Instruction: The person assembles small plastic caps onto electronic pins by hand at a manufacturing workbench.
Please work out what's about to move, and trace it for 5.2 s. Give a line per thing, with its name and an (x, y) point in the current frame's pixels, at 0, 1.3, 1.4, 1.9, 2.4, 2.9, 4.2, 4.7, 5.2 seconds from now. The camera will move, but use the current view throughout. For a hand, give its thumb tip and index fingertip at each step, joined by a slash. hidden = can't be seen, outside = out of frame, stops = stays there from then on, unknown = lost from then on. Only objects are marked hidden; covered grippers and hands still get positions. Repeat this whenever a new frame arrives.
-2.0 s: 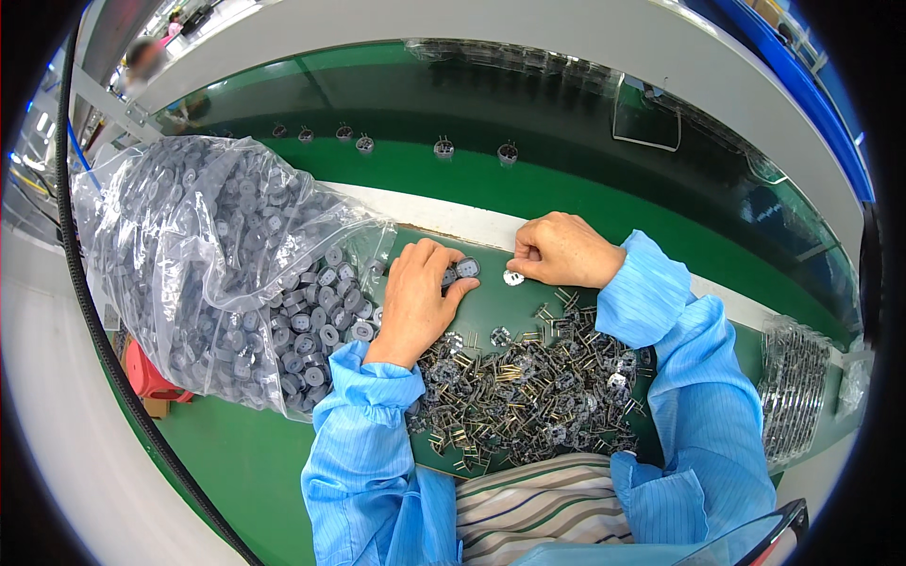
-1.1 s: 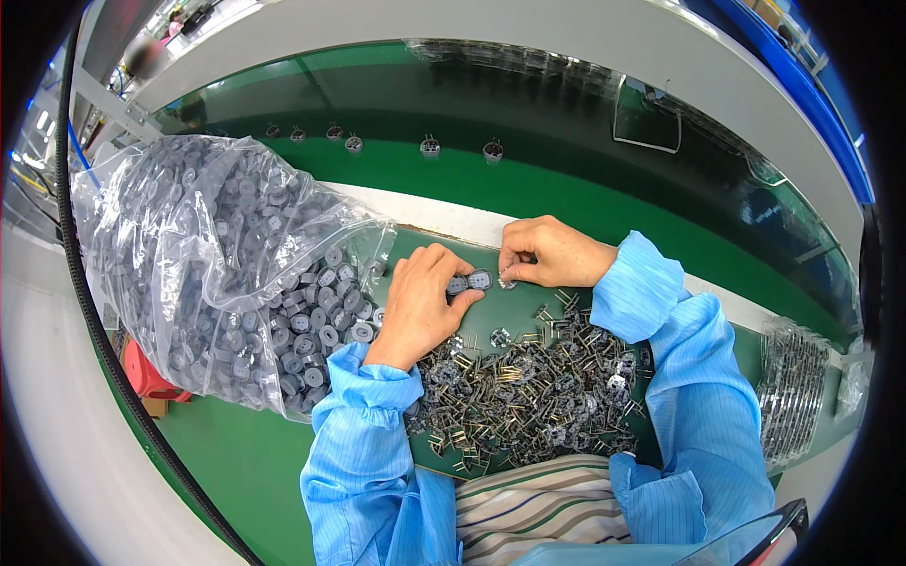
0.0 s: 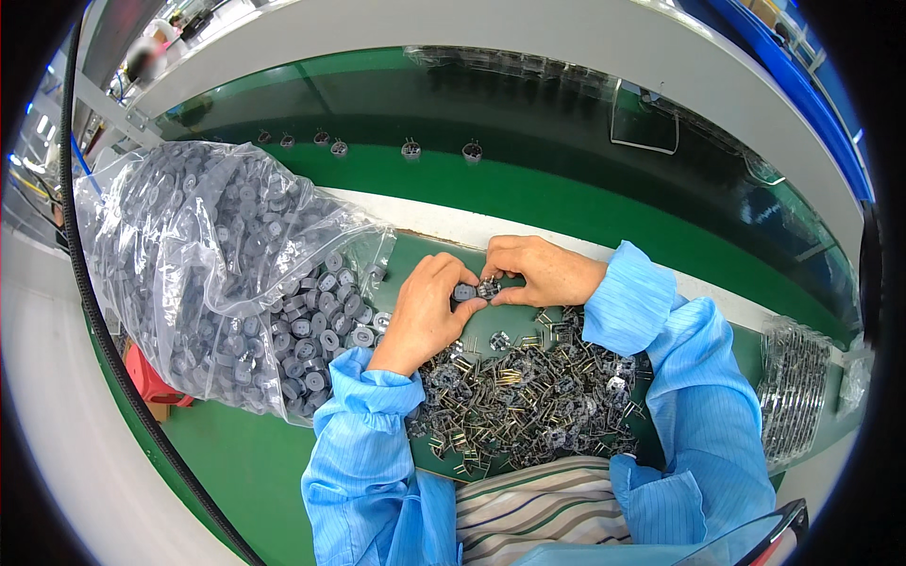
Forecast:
gray round plastic cap: (486, 291) (533, 173) stops
two-pin metal insert: (490, 286) (533, 166) stops
gray round plastic cap: (463, 293) (462, 282) (464, 281) (469, 282) (478, 290) (484, 282) (490, 164) stops
two-pin metal insert: hidden (497, 298) (492, 265) (494, 279) (478, 286) (484, 276) (490, 157) stops
two-pin metal insert: hidden hidden hidden hidden hidden hidden (507, 287) (473, 285) (473, 286)
left hand: (477, 306)/(470, 281) (477, 298)/(459, 272) (478, 297)/(461, 271) (484, 300)/(471, 269) (483, 305)/(474, 280) (388, 269)/(375, 260) (471, 300)/(465, 270) (484, 303)/(469, 278) (482, 304)/(468, 278)
right hand: (499, 304)/(490, 280) (511, 309)/(523, 295) (503, 279)/(514, 267) (501, 278)/(502, 264) (492, 283)/(492, 271) (490, 290)/(484, 265) (514, 298)/(511, 289) (487, 285)/(488, 271) (486, 288)/(489, 271)

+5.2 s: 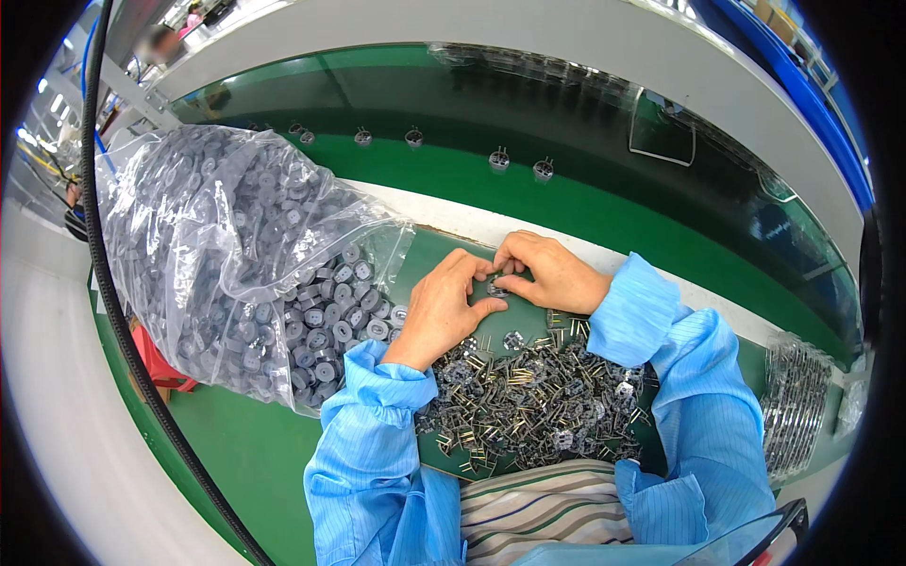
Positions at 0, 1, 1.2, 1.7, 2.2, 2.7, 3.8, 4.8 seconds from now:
gray round plastic cap: (495, 287) (566, 173) stops
two-pin metal insert: (495, 283) (566, 166) stops
gray round plastic cap: hidden (443, 319) (449, 303) (460, 278) (482, 281) (479, 279) (502, 286) (559, 170)
two-pin metal insert: hidden (549, 300) (523, 272) (505, 261) (510, 263) (515, 274) (508, 282) (559, 164)
gray round plastic cap: (431, 334) (431, 334) (431, 334) (440, 316) (450, 299) (458, 283) (478, 286) (470, 275)
left hand: (496, 304)/(484, 277) (441, 319)/(451, 296) (454, 303)/(459, 290) (466, 301)/(465, 266) (479, 286)/(478, 270) (474, 293)/(467, 267) (485, 304)/(475, 279) (475, 289)/(466, 263)
right hand: (501, 287)/(505, 270) (552, 303)/(544, 293) (530, 283)/(528, 273) (515, 283)/(516, 274) (509, 278)/(507, 261) (507, 269)/(515, 259) (505, 299)/(498, 277) (553, 322)/(543, 319)

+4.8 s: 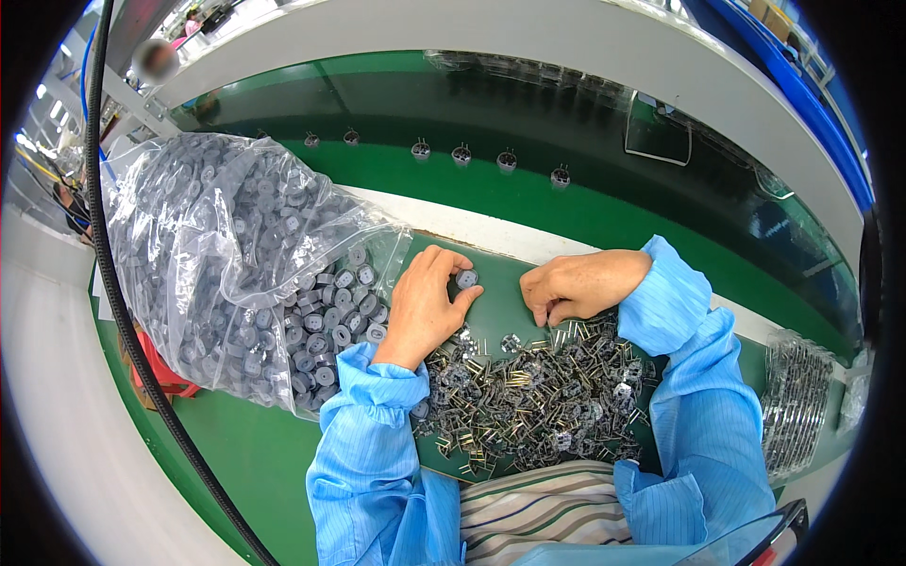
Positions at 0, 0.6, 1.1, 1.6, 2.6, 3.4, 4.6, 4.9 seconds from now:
gray round plastic cap: (466, 279) (476, 285) (480, 284) (483, 288) (487, 292) (492, 288) (537, 162) (537, 162)
two-pin metal insert: hidden (527, 281) (509, 283) (505, 291) (489, 289) (494, 284) (537, 157) (537, 157)
gray round plastic cap: hidden hidden hidden hidden hidden hidden (449, 272) (465, 263)
left hand: (474, 293)/(463, 267) (481, 301)/(470, 272) (487, 300)/(474, 277) (487, 302)/(477, 278) (494, 302)/(482, 283) (480, 298)/(479, 272) (434, 288)/(428, 257) (446, 278)/(439, 250)
right hand: (550, 324)/(541, 321) (534, 296)/(519, 289) (524, 288)/(521, 274) (508, 283)/(508, 276) (495, 290)/(497, 278) (502, 298)/(495, 275) (487, 323)/(476, 315) (489, 282)/(487, 275)

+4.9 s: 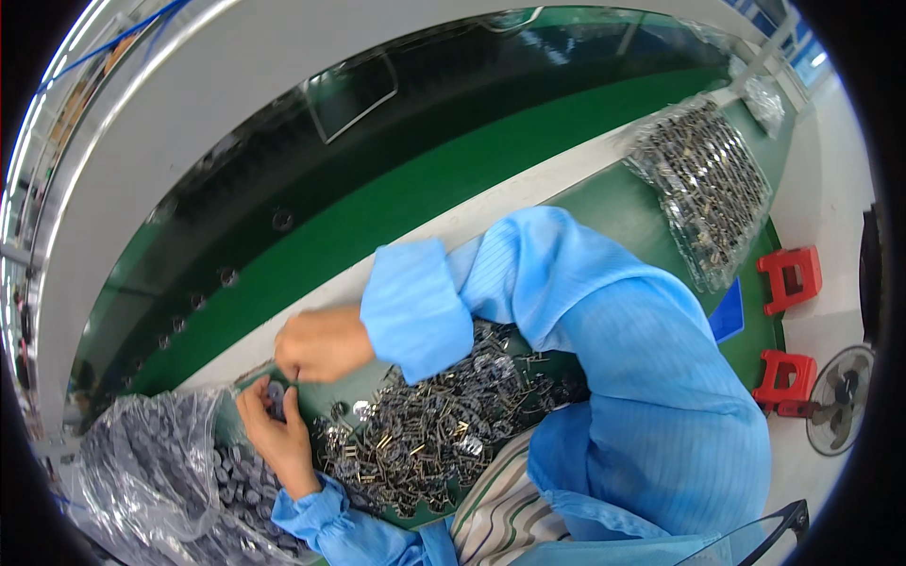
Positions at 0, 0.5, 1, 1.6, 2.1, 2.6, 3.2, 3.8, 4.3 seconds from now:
gray round plastic cap: (275, 391) (259, 416) (257, 425) (257, 415) (267, 416) (266, 423) (272, 416) (211, 313) (211, 313)
two-pin metal insert: hidden (274, 391) (272, 397) (269, 404) (265, 396) (264, 419) (271, 410) (207, 308) (207, 308)
gray round plastic cap: (276, 409) (295, 405) (301, 396) (298, 392) (305, 390) (306, 391) (306, 391) (298, 388) (297, 388)
two-pin metal insert: hidden (328, 409) (328, 409) (328, 409) (328, 409) (328, 409) (328, 409) (328, 409) (301, 375)
left hand: (291, 395)/(266, 382) (309, 391)/(280, 383) (316, 382)/(295, 373) (317, 382)/(290, 370) (323, 382)/(300, 373) (326, 382)/(301, 374) (326, 387)/(304, 379) (316, 388)/(288, 378) (311, 389)/(282, 380)
right hand: (308, 381)/(304, 374) (335, 366)/(319, 360) (322, 383)/(303, 370) (319, 364)/(315, 353) (306, 351)/(304, 343) (314, 370)/(305, 361) (332, 377)/(308, 364) (325, 374)/(313, 361) (323, 371)/(317, 360)

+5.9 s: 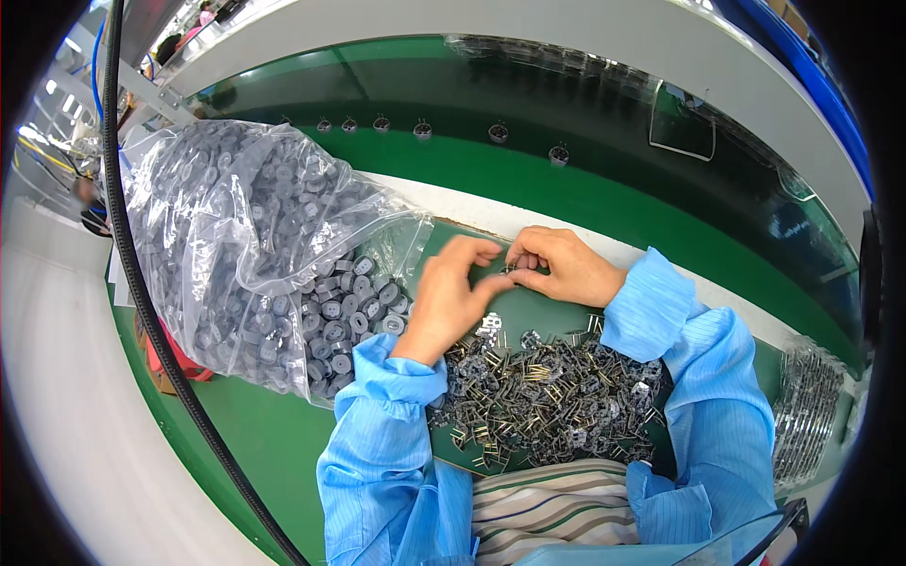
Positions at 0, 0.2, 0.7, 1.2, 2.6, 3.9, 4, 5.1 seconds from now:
gray round plastic cap: (507, 273) (514, 280) (522, 143) stops
two-pin metal insert: (508, 269) (516, 276) (522, 137) stops
gray round plastic cap: hidden (429, 315) (429, 315) (429, 315) (528, 310) (521, 276) (522, 277) (581, 169)
two-pin metal insert: hidden hidden hidden (518, 335) (552, 269) (524, 272) (525, 274) (581, 162)
left hand: (496, 276)/(487, 249) (376, 252)/(350, 227) (367, 242)/(340, 212) (404, 254)/(407, 226) (510, 313)/(510, 291) (515, 288)/(504, 263) (514, 288)/(505, 261) (510, 287)/(507, 271)
right hand: (517, 285)/(517, 264) (515, 289)/(514, 265) (590, 171)/(595, 150) (511, 340)/(493, 326) (522, 268)/(530, 257) (518, 271)/(524, 257) (517, 272)/(523, 258) (526, 287)/(530, 267)

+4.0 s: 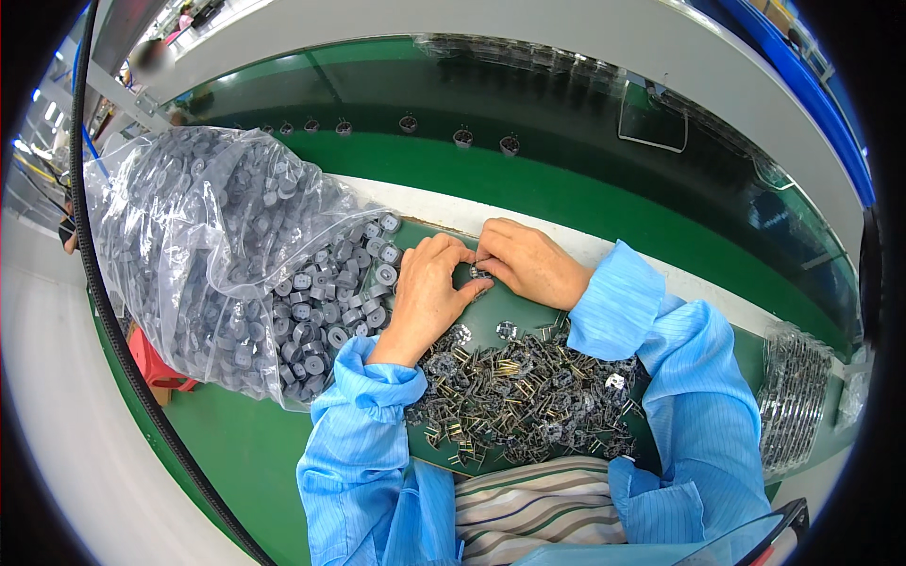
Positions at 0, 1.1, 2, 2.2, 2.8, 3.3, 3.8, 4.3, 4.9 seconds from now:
gray round plastic cap: (478, 273) (532, 161) stops
two-pin metal insert: (478, 269) (532, 153) stops
gray round plastic cap: hidden hidden (474, 272) (478, 274) (480, 277) (479, 279) (481, 280) (481, 279) (530, 186)
two-pin metal insert: hidden (481, 274) (493, 251) (479, 268) (480, 273) (479, 275) (482, 275) (481, 276) (531, 182)
left hand: (482, 286)/(472, 260) (478, 285)/(474, 270) (483, 290)/(471, 257) (477, 287)/(464, 261) (482, 290)/(470, 266) (483, 292)/(474, 268) (487, 294)/(476, 272) (483, 292)/(474, 268) (430, 263)/(414, 242)
right hand: (484, 270)/(489, 255) (493, 284)/(498, 264) (497, 244)/(502, 236) (488, 262)/(492, 254) (490, 272)/(489, 263) (488, 278)/(490, 267) (489, 273)/(492, 263) (490, 276)/(491, 261) (532, 198)/(531, 184)

